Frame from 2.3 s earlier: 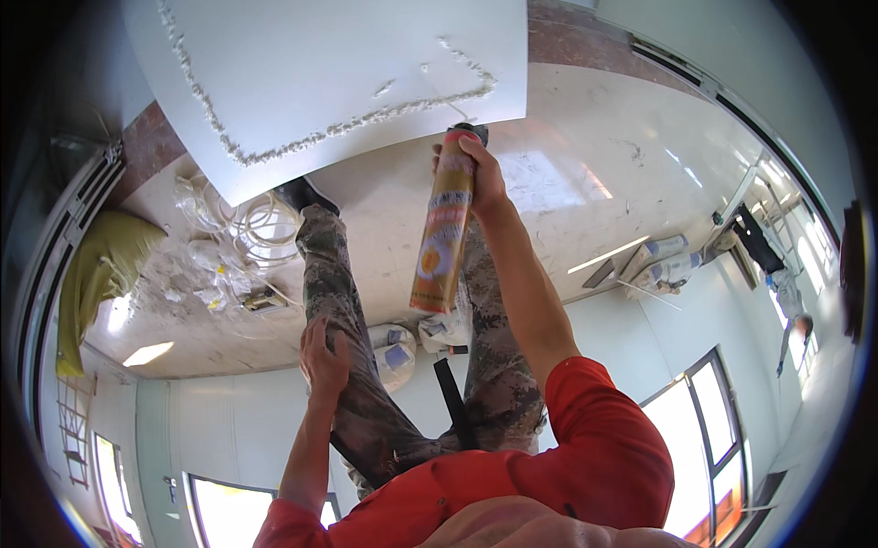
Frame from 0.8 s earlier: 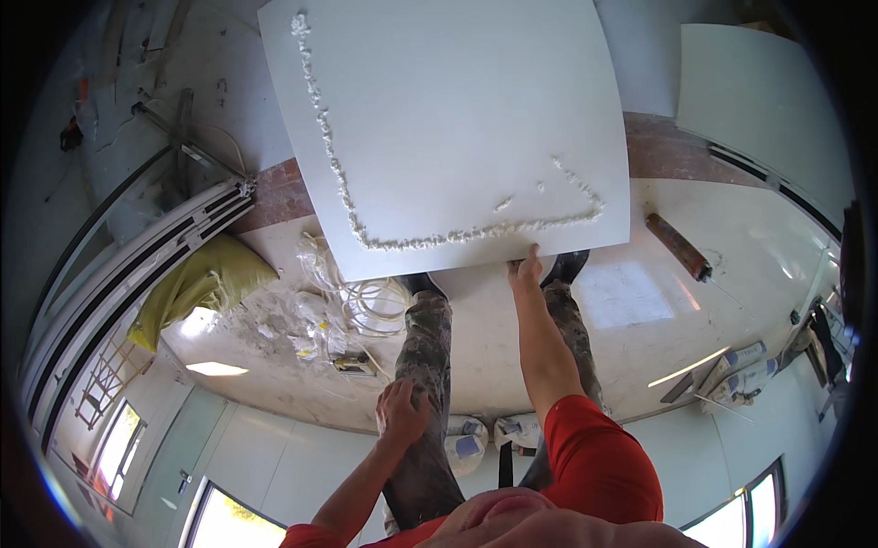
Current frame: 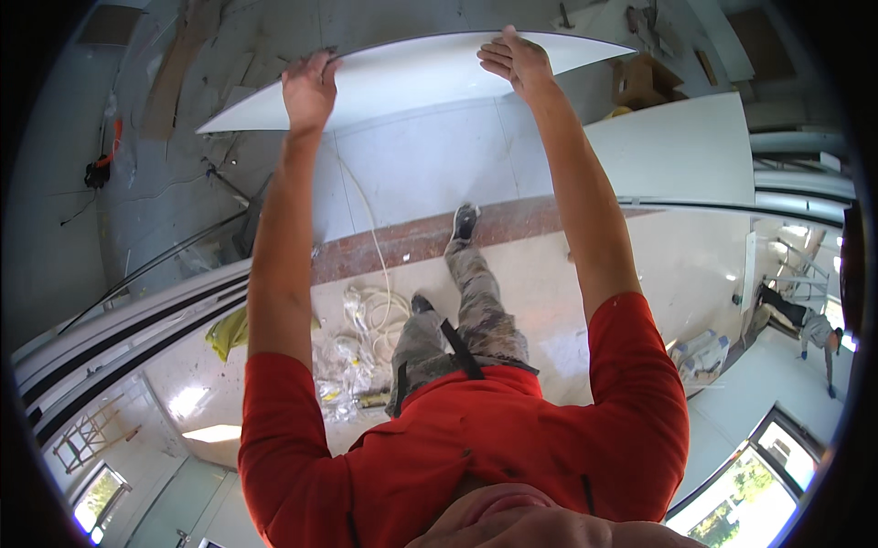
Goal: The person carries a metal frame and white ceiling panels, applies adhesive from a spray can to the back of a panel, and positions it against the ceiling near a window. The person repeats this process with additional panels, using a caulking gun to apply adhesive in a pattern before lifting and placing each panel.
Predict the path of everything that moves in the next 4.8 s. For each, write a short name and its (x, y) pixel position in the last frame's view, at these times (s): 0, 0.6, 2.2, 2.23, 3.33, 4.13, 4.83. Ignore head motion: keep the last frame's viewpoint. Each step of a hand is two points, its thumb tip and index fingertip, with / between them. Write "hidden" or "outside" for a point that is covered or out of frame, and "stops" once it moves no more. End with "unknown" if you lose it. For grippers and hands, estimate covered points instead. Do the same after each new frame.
large white panel with foam bead: (412, 75) (404, 30) (486, 139) (482, 136) (457, 40) outside outside
left hand: (336, 62)/(331, 55) outside (407, 205)/(408, 198) (408, 202)/(410, 195) (411, 7)/(420, 16) outside outside
right hand: (506, 30)/(493, 44) outside (580, 197)/(571, 195) (582, 194)/(573, 191) (638, 48)/(620, 48) outside outside

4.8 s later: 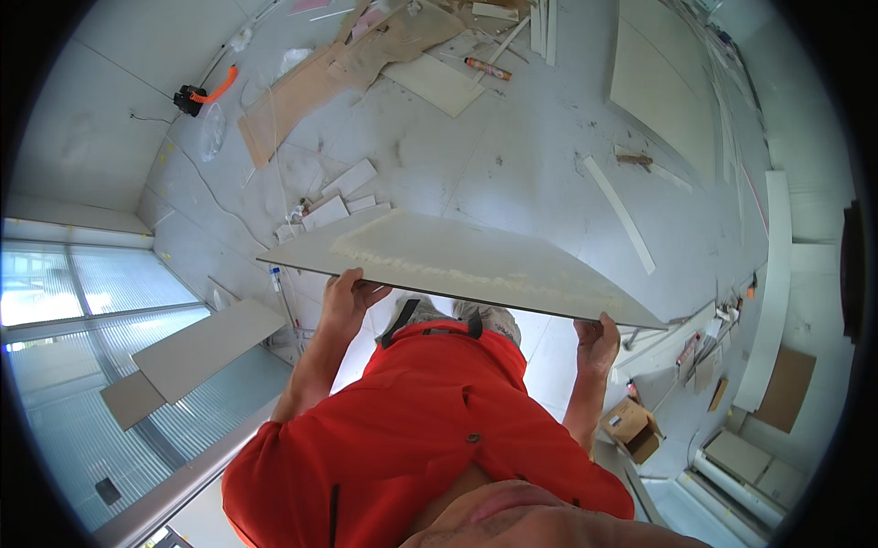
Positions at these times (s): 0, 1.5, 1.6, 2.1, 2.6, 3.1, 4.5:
large white panel with foam bead: (466, 260) outside outside (424, 10) (550, 131) (569, 175) (549, 197)
left hand: (359, 270)/(375, 263) (256, 39)/(263, 38) (256, 33)/(263, 33) outside (486, 14)/(489, 17) (562, 62)/(562, 72) (555, 92)/(559, 103)
right hand: (605, 314)/(599, 303) outside outside (465, 37)/(460, 37) (535, 208)/(533, 205) (514, 255)/(513, 256) (510, 232)/(517, 233)

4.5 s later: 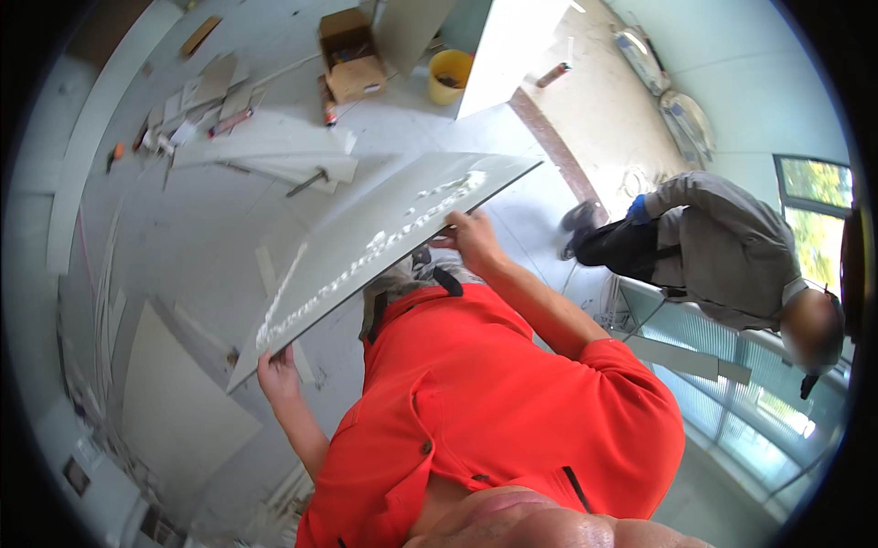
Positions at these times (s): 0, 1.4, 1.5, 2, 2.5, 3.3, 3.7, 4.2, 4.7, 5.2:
large white panel with foam bead: (370, 233) (404, 230) (402, 215) (403, 222) (400, 223) (385, 240) (388, 328) (389, 412) (408, 402) (456, 357)
smaller plain white panel: (510, 48) (537, 65) (541, 65) (519, 42) (532, 63) (505, 14) stops
long narrow white strip: (269, 281) (269, 281) (269, 281) (269, 281) (269, 281) (269, 281) (269, 281) (269, 281) (269, 281) (301, 319)
left hand: (268, 348)/(271, 334) (336, 309)/(332, 309) (341, 292)/(334, 293) (335, 297)/(326, 301) (342, 296)/(333, 298) (367, 262)/(355, 260) (417, 387)/(409, 378) (481, 467)/(478, 470) (485, 459)/(484, 459) (499, 465)/(518, 469)
right hand: (450, 217)/(439, 214) (562, 16)/(560, 10) (571, 19)/(570, 13) outside outside (501, 128)/(510, 158) (437, 141)/(438, 157) (357, 335)/(361, 342) (330, 280)/(341, 276) (289, 269)/(268, 276)

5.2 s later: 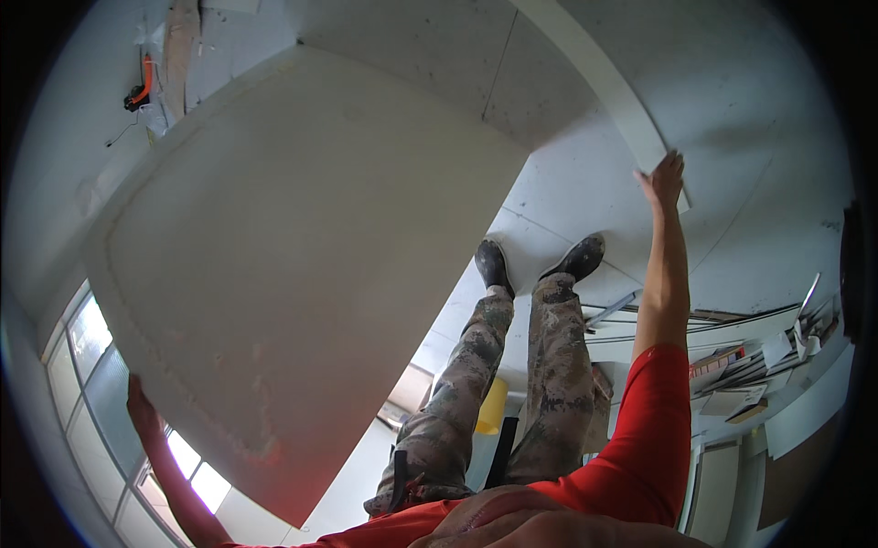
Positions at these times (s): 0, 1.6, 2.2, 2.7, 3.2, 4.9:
large white panel with foam bead: (295, 253) (343, 358) (345, 454) (338, 464) (328, 456) (446, 527)
long narrow white strip: (608, 82) (681, 150) (681, 150) (681, 150) (681, 150) hidden
right hand: (651, 180)/(687, 162) (491, 439)/(506, 424) (352, 464)/(352, 461) (297, 441)/(299, 442) (259, 429)/(258, 432) (416, 521)/(421, 520)

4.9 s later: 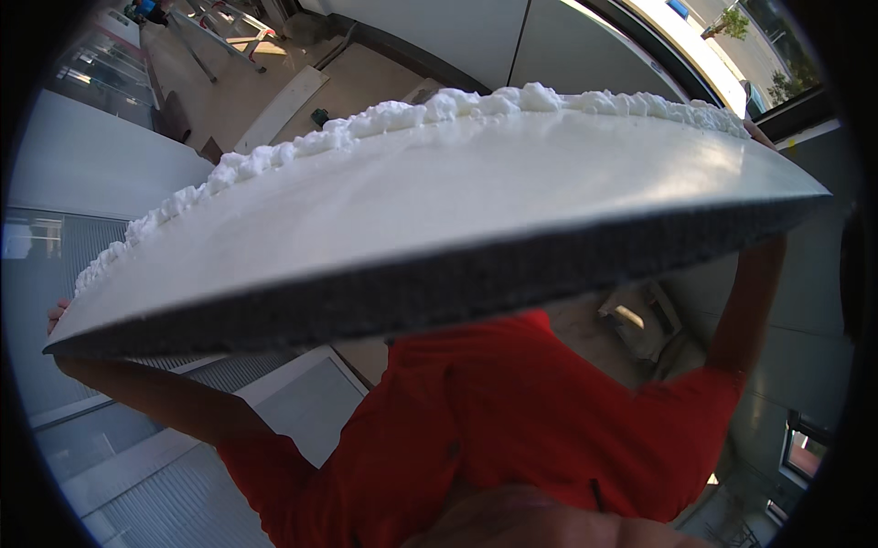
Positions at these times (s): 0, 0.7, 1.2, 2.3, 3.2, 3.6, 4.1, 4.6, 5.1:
large white panel with foam bead: (439, 192) outside outside outside outside outside outside outside outside
left hand: (58, 308)/(53, 295) (183, 9)/(183, 11) outside outside outside outside outside outside outside
right hand: (755, 128)/(716, 106) outside (504, 33)/(498, 32) (530, 34)/(523, 41) (525, 18)/(536, 17) (532, 23)/(540, 22) outside outside (522, 14)/(529, 22)

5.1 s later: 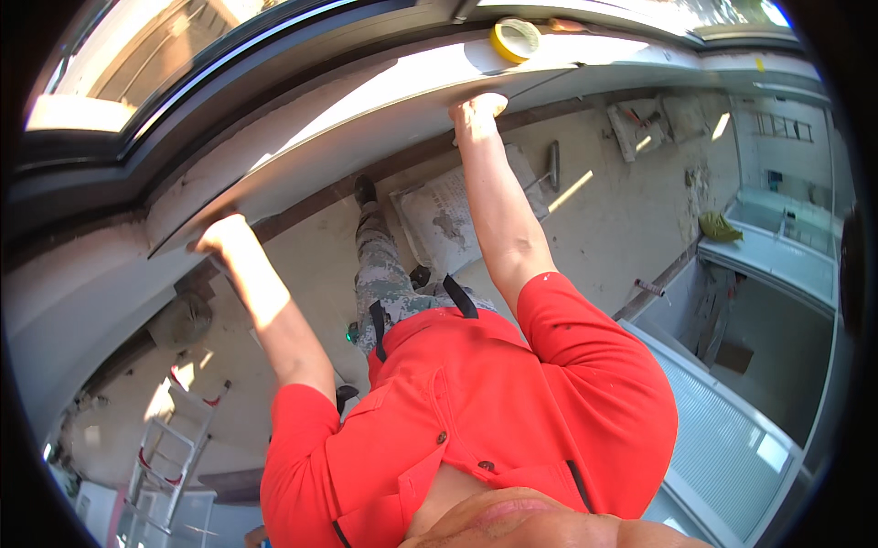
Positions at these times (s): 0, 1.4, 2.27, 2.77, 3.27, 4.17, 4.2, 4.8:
large white panel with foam bead: (357, 141) (373, 250) (432, 257) (575, 366) (659, 366) (738, 328) (740, 326) (748, 301)
left hand: (172, 223)/(177, 211) (239, 370)/(242, 346) (201, 392)/(205, 371) (208, 447)/(217, 424) (314, 387)/(326, 356) (714, 251)/(709, 251) (718, 249)/(713, 249) (753, 219)/(749, 220)
right hand: (517, 90)/(499, 79) (595, 191)/(572, 180) (610, 210)/(602, 200) (706, 333)/(697, 322) (720, 393)/(716, 382) (748, 363)/(746, 358) (749, 363)/(746, 357) (739, 350)/(737, 348)

